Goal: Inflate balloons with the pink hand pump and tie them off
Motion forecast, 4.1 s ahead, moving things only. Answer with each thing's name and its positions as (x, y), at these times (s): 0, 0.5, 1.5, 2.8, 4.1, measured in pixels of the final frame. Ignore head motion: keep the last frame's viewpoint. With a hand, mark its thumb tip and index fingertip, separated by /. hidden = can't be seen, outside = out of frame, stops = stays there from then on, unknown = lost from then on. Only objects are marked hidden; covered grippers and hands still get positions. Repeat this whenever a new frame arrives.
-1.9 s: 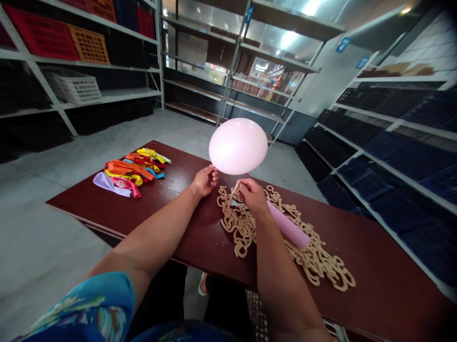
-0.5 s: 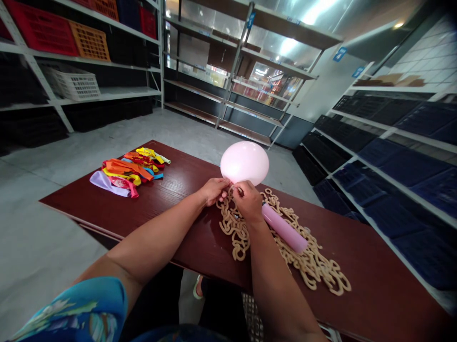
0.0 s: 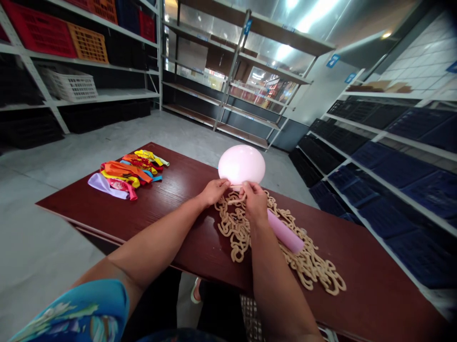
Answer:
pink balloon: (241, 166) (247, 169) (246, 153) (237, 164) (243, 163)
short piece of beige string: (235, 186) (208, 170) (229, 186) stops
right hand: (246, 183)/(244, 186) (220, 168)/(216, 157) (230, 187)/(228, 185) (231, 189)/(231, 188) (237, 186)/(234, 187)

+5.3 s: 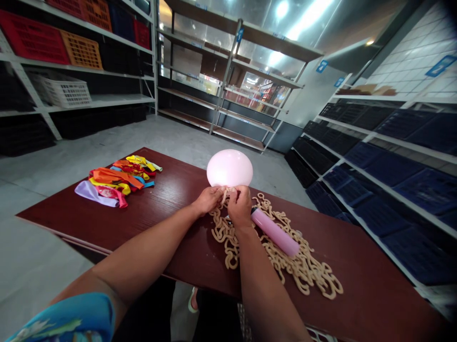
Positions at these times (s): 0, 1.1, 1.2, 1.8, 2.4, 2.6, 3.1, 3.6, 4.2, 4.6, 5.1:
short piece of beige string: (227, 193) (230, 192) (226, 192) (219, 185) hidden hidden hidden hidden hidden hidden hidden
pale green balloon: (154, 166) (154, 166) (154, 166) (154, 166) (157, 160) (157, 159) (159, 155) (185, 173) (224, 200) (216, 188) (199, 188)
left hand: (227, 187)/(228, 197) (227, 189)/(226, 200) (225, 188)/(223, 193) (220, 181)/(218, 186) (179, 162)/(178, 159) (163, 167)/(165, 162) (162, 157)/(161, 158) unknown
right hand: (235, 191)/(234, 191) (238, 191)/(237, 190) (233, 192)/(232, 191) (227, 191)/(228, 189) (226, 193)/(227, 188) (225, 193)/(226, 188) (224, 194)/(224, 188) (222, 192)/(223, 186) (231, 189)/(228, 189) (219, 195)/(214, 195) (244, 196)/(246, 192)

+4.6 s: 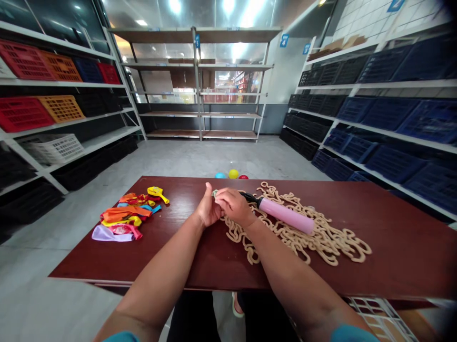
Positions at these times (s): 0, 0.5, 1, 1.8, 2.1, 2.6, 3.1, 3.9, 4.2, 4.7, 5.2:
pale green balloon: (216, 194) (200, 200) (187, 199) (182, 202) (182, 199) (182, 195) (182, 192) (170, 155) (186, 179) (126, 143) (177, 162)
pink hand pump: (283, 214) (283, 214) (265, 211) (241, 214) (233, 210) (228, 200) (228, 198) (243, 192) stops
left hand: (211, 184)/(228, 198) (202, 183)/(211, 184) (202, 187)/(204, 183) (199, 183)/(203, 183) (196, 183)/(199, 184) (191, 183)/(196, 183) (182, 171)/(187, 184) (178, 151)/(183, 166) (197, 170)/(203, 182) (157, 144)/(162, 159) (194, 158)/(198, 173)
right hand: (221, 199)/(216, 200) (245, 191)/(247, 187) (274, 222)/(278, 208) (253, 222)/(256, 208) (245, 218)/(247, 204) (234, 207)/(235, 191) (230, 213)/(234, 194) (244, 202)/(248, 193) stops

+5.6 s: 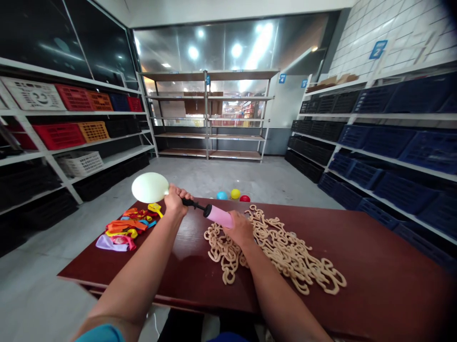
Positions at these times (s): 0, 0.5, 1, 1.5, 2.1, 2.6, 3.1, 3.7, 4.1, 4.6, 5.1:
pale green balloon: (150, 187) (151, 196) (153, 189) (156, 198) (144, 174) (165, 180) (133, 170) (171, 177) (135, 171) (152, 167) (140, 180)
pink hand pump: (219, 217) (222, 216) (229, 214) (232, 214) (230, 212) stops
left hand: (174, 182)/(177, 193) (175, 186)/(179, 198) (176, 185)/(182, 194) (177, 189)/(183, 198) (172, 172)/(179, 184) (190, 178)/(196, 191) (168, 170)/(174, 185) (197, 178)/(202, 191) (172, 172)/(178, 186) (185, 170)/(190, 184) (177, 177)/(182, 191)
right hand: (226, 224)/(229, 216) (230, 222)/(233, 216) (236, 221)/(238, 211) (240, 218)/(242, 211) (234, 219)/(237, 210) (233, 221)/(237, 215) (232, 220)/(235, 213) stops

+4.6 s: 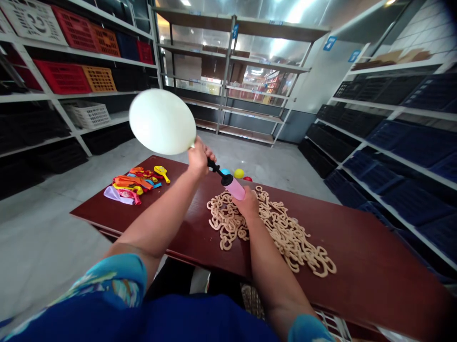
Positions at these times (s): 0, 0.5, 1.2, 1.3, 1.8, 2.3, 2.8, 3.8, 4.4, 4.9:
pale green balloon: (162, 122) (148, 135) (176, 149) (174, 148) (120, 116) (173, 151) (94, 98) (89, 101) (168, 144) (101, 114)
left hand: (199, 134)/(202, 150) (188, 139)/(192, 156) (206, 152)/(208, 166) (207, 153)/(208, 167) (171, 126)/(175, 144) (206, 154)/(209, 169) (166, 118)/(170, 140) (166, 119)/(169, 140) (203, 154)/(204, 166) (165, 128)/(168, 144)

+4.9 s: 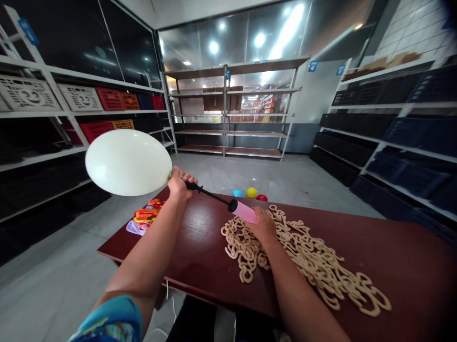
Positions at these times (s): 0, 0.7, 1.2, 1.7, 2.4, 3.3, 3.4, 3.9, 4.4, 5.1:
pale green balloon: (129, 162) (143, 168) (155, 172) (148, 177) (179, 188) (218, 182) (222, 181) (249, 191) (266, 190) (255, 179)
pink hand pump: (243, 211) (243, 211) (246, 211) (241, 214) (243, 212) (292, 239) (290, 237) (284, 241) stops
left hand: (177, 164)/(180, 178) (190, 169)/(192, 182) (195, 171)/(198, 182) (192, 178)/(193, 188) (211, 185)/(214, 196) unknown
right hand: (249, 219)/(252, 210) (249, 219)/(251, 210) (250, 219)/(254, 212) (250, 221)/(251, 211) (247, 219)/(253, 212) (264, 218)/(264, 212) (260, 219)/(261, 212) unknown

